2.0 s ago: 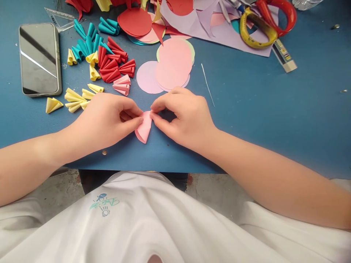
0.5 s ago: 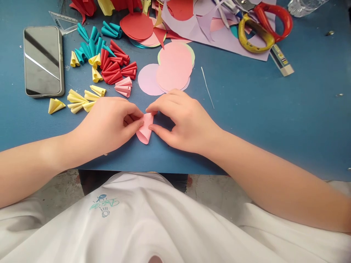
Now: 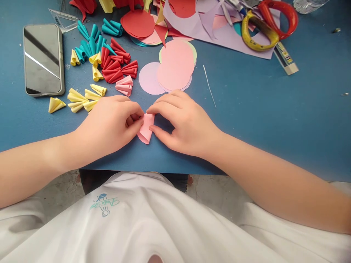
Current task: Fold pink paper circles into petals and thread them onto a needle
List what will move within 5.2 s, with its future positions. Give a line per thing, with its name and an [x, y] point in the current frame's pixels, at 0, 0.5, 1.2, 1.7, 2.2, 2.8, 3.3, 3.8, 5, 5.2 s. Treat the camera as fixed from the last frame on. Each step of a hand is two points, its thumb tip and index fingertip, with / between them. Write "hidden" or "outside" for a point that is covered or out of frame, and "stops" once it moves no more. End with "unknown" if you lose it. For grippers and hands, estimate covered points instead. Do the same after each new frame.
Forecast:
pink paper circle: [146, 128] [146, 128] [145, 131] [144, 129] [144, 137] [146, 137] [148, 127] stops
left hand: [142, 118]/[140, 125] [141, 118]/[144, 123] [139, 118]/[141, 123] [141, 120]/[144, 119] [137, 129]/[144, 132] [148, 135]/[140, 131] [138, 119]/[145, 123] [135, 119]/[144, 125] [140, 117]/[142, 125] [140, 118]/[142, 125]
right hand: [154, 122]/[144, 121] [156, 117]/[148, 121] [153, 136]/[143, 123] [149, 134]/[147, 119] [151, 128]/[152, 127] [146, 137]/[148, 133] [158, 126]/[155, 130] [159, 123]/[153, 127] [154, 121]/[151, 128] [153, 120]/[151, 128]

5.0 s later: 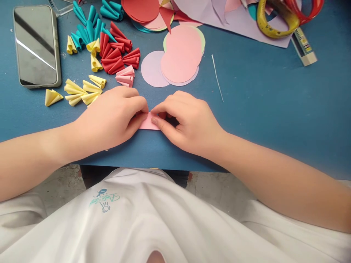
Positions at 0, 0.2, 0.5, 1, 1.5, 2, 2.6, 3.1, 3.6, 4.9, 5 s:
pink paper circle: [149, 121] [148, 122] [148, 122] [149, 122] [150, 123] [147, 121] [149, 124] [157, 116] [161, 104] [157, 114] [154, 114]
left hand: [142, 111]/[143, 120] [142, 112]/[143, 119] [143, 112]/[144, 116] [141, 111]/[140, 120] [142, 112]/[141, 119] [140, 113]/[140, 120] [141, 113]/[140, 118] [153, 119]/[149, 127] [148, 110]/[153, 111] [152, 117]/[150, 115] [152, 119]/[147, 114]
right hand: [156, 115]/[153, 123] [155, 115]/[152, 123] [157, 119]/[149, 129] [162, 133]/[167, 148] [168, 128]/[167, 141] [156, 129]/[145, 132] [153, 130]/[146, 124] [161, 117]/[161, 124] [158, 121]/[165, 84] [156, 114]/[158, 105] [155, 119]/[155, 102]

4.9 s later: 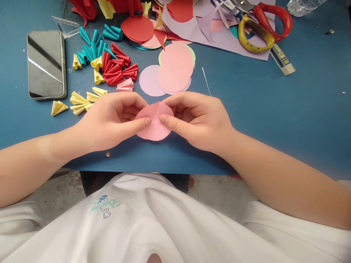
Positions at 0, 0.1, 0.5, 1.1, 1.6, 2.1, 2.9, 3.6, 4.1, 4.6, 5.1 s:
pink paper circle: [155, 121] [153, 121] [151, 122] [153, 110] [150, 118] [157, 115] [152, 124] [156, 128] [151, 128] stops
left hand: [151, 124]/[149, 122] [151, 126]/[146, 121] [153, 123]/[146, 121] [160, 112]/[147, 119] [154, 119]/[152, 103] [159, 125]/[160, 122] [152, 119]/[158, 117] [156, 122]/[153, 123] [149, 121]/[151, 125] [144, 120]/[144, 122] [146, 119]/[148, 125]
right hand: [155, 121]/[156, 113] [154, 126]/[153, 110] [160, 115]/[165, 111] [162, 118]/[156, 125] [157, 120]/[155, 130] [162, 120]/[154, 113] [151, 126]/[159, 117] [143, 126]/[160, 119] [158, 121]/[151, 130] [159, 123]/[153, 130] [162, 126]/[151, 128]

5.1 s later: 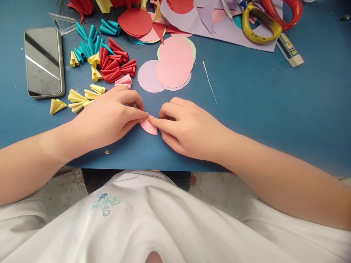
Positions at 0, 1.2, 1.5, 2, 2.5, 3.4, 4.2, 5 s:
pink paper circle: [149, 126] [150, 125] [150, 124] [151, 124] [156, 122] [153, 113] [152, 109] [158, 112]
left hand: [144, 116]/[147, 122] [145, 120]/[147, 119] [144, 121]/[148, 120] [145, 128]/[160, 114] [150, 129]/[163, 115] [146, 124]/[157, 104] [144, 123]/[160, 100] [152, 125]/[165, 110]
right hand: [162, 124]/[150, 125] [165, 131]/[162, 140] [164, 136]/[169, 149] [151, 130]/[153, 122] [150, 125]/[161, 123] [151, 125]/[160, 116] [151, 126]/[158, 111] [147, 132]/[165, 127]

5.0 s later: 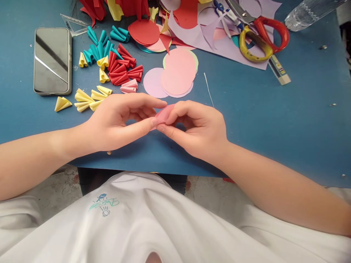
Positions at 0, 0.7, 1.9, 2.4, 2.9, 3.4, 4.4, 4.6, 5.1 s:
pink paper circle: [163, 115] [163, 116] [163, 119] [162, 113] [160, 109] [161, 114] [164, 114] stops
left hand: [157, 128]/[171, 114] [160, 123]/[155, 126] [156, 125]/[158, 132] [156, 123]/[155, 124] [149, 125]/[165, 104] [151, 132]/[170, 110] [155, 124]/[167, 114] [156, 128]/[167, 118] [159, 112]/[163, 113]
right hand: [151, 134]/[168, 130] [148, 133]/[171, 107] [155, 133]/[174, 114] [158, 128]/[177, 107] [163, 122]/[164, 114] [162, 125]/[164, 111] [159, 131]/[166, 107] [161, 130]/[167, 111] [168, 122]/[163, 116]

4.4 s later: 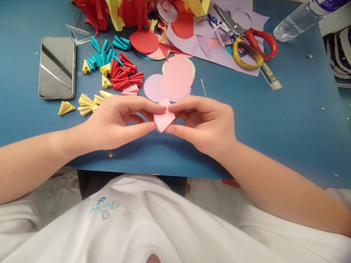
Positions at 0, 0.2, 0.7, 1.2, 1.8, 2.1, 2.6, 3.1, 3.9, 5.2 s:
pink paper circle: [164, 118] [164, 118] [163, 120] [158, 122] [161, 118] [160, 124] [160, 120] [158, 120] [153, 127] [143, 99]
left hand: [156, 128]/[167, 118] [157, 131]/[167, 121] [159, 116]/[163, 117] [164, 119]/[154, 109] [168, 127]/[155, 114] [161, 129]/[157, 119] [161, 127]/[153, 131] [158, 126]/[149, 131] [156, 135]/[142, 139] [150, 112]/[133, 106]
right hand: [160, 133]/[166, 111] [161, 133]/[167, 115] [168, 125]/[163, 119] [162, 128]/[156, 130] [155, 127]/[166, 115] [154, 132]/[163, 117] [160, 126]/[168, 127] [156, 130]/[170, 129] [155, 131]/[158, 137] [219, 55]/[222, 59]

